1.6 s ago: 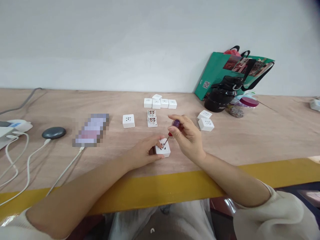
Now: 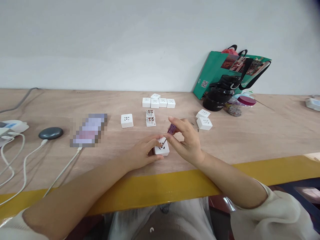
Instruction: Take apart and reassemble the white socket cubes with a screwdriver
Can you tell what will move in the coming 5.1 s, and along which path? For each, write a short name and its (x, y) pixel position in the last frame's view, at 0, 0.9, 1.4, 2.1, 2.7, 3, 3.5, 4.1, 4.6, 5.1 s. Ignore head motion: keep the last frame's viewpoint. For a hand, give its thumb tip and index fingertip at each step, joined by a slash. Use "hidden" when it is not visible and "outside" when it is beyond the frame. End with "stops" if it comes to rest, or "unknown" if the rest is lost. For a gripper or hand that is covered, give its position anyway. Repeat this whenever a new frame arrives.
purple-handled screwdriver: (170, 133) (171, 130) (171, 132) (171, 130) (206, 109) (210, 115) (208, 118) (186, 118) (173, 132) (170, 141)
white socket cube: (162, 147) (162, 147) (162, 147) (162, 146) (158, 144) (139, 137) (127, 129) (125, 126) stops
white socket cube cover: (205, 123) (205, 123) (205, 123) (205, 123) (205, 123) (205, 124) (204, 125) (177, 119) (164, 136) (160, 141)
socket base with metal contacts: (150, 121) (150, 121) (150, 121) (150, 121) (150, 121) (150, 121) (150, 121) (153, 121) (163, 145) hidden
left hand: (162, 157)/(161, 149) (162, 157)/(160, 148) (163, 157)/(161, 149) (162, 156)/(161, 149) (158, 150)/(161, 146) (136, 140)/(142, 138) (125, 132)/(131, 131) (151, 136)/(154, 125) (159, 146)/(156, 126) (159, 156)/(159, 129)
right hand: (168, 135)/(168, 118) (171, 133)/(174, 114) (170, 135)/(171, 120) (170, 132)/(169, 113) (199, 109)/(198, 109) (203, 117)/(208, 117) (199, 122)/(206, 121) (178, 120)/(179, 114) (163, 133)/(165, 127) (163, 151)/(155, 132)

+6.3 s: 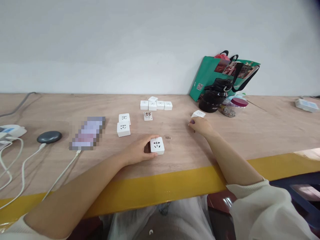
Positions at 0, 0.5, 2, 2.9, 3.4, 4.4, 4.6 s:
purple-handled screwdriver: hidden (171, 138) (168, 141) (175, 132) (174, 131) (167, 133) (167, 132)
small dark screw: (189, 125) (159, 140) hidden hidden hidden hidden hidden
left hand: (156, 155)/(159, 137) (158, 155)/(159, 137) (159, 155)/(160, 138) (160, 154)/(160, 147) (160, 154)/(160, 144) stops
right hand: (192, 125)/(191, 127) (164, 139)/(160, 141) (162, 143)/(157, 142) (183, 117)/(178, 121) (180, 122)/(174, 124) (169, 130)/(164, 120) (168, 131)/(164, 122)

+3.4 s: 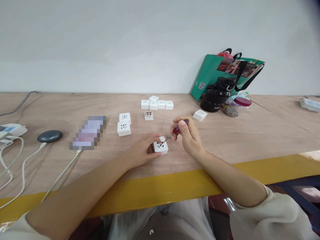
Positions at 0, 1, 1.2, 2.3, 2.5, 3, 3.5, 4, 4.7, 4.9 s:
purple-handled screwdriver: (175, 131) (167, 133) (168, 132) (167, 130) (166, 132) (167, 129) (167, 131) (168, 131) (170, 128) (176, 126)
right hand: (181, 122)/(175, 124) (170, 130)/(165, 120) (169, 131)/(164, 122) (169, 132)/(166, 115) (164, 134)/(160, 121) (167, 132)/(164, 114) (164, 134)/(163, 119) (166, 134)/(163, 120) (167, 131)/(167, 111) (176, 125)/(174, 107)

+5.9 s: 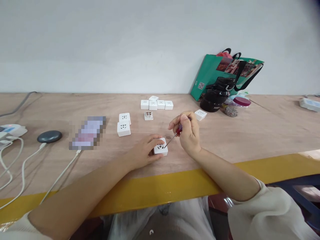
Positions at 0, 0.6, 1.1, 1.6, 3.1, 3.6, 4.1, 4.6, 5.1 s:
purple-handled screwdriver: (178, 133) (172, 133) (170, 133) (166, 132) (167, 131) (167, 132) (166, 131) (166, 132) (169, 129)
right hand: (183, 115)/(181, 122) (174, 121)/(170, 123) (165, 133)/(161, 121) (170, 130)/(162, 121) (168, 130)/(161, 118) (169, 131)/(162, 123) (167, 133)/(161, 123) (166, 134)/(163, 122) (165, 132)/(161, 118)

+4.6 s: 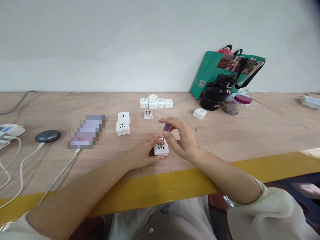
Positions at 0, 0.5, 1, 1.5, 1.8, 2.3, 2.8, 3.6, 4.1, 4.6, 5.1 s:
purple-handled screwdriver: (166, 131) (168, 128) (197, 104) (198, 112) (177, 116) (172, 124) (166, 134) (197, 122) (170, 131) (174, 128) (177, 123)
white socket cube cover: (161, 147) (161, 148) (148, 143) (117, 139) (114, 138) stops
white socket cube cover: (200, 113) (200, 113) (195, 113) (194, 113) (169, 116) (162, 124) (156, 133) (157, 134) (160, 140) stops
socket base with metal contacts: (148, 114) (148, 114) (148, 114) (148, 114) (147, 113) (154, 130) hidden hidden hidden hidden hidden
small dark screw: (196, 130) (196, 130) (196, 130) (196, 130) (196, 130) (196, 130) (196, 130) (194, 129) (162, 135) hidden hidden
left hand: (163, 157)/(165, 143) (163, 158)/(167, 143) (151, 149)/(153, 142) (116, 147)/(122, 136) (150, 128)/(150, 116) (158, 136)/(156, 125) (158, 144)/(153, 124) (157, 142)/(157, 128) (161, 146)/(161, 133) (162, 147)/(162, 133) (162, 149)/(164, 137)
right hand: (166, 133)/(162, 121) (165, 131)/(161, 117) (191, 106)/(189, 101) (192, 114)/(195, 109) (170, 120)/(171, 111) (164, 129)/(161, 120) (158, 140)/(153, 131) (191, 129)/(196, 130) (160, 135)/(162, 137) (164, 129)/(166, 132) (182, 109)/(179, 118)

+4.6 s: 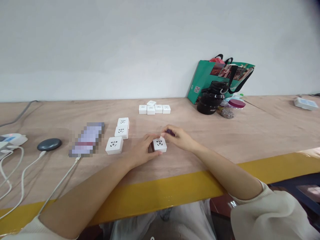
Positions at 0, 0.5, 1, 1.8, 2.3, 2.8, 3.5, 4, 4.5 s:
purple-handled screwdriver: (171, 133) (175, 128) (169, 131) (164, 132) stops
left hand: (161, 152)/(161, 138) (161, 154)/(162, 142) (161, 154)/(161, 142) (163, 159)/(161, 147) stops
right hand: (162, 134)/(164, 137) (178, 115)/(176, 124) (166, 123)/(164, 126) (161, 131)/(160, 120) (160, 132)/(157, 127) (162, 131)/(161, 128) (162, 133)/(159, 128) (166, 132)/(158, 121) (167, 133)/(160, 120)

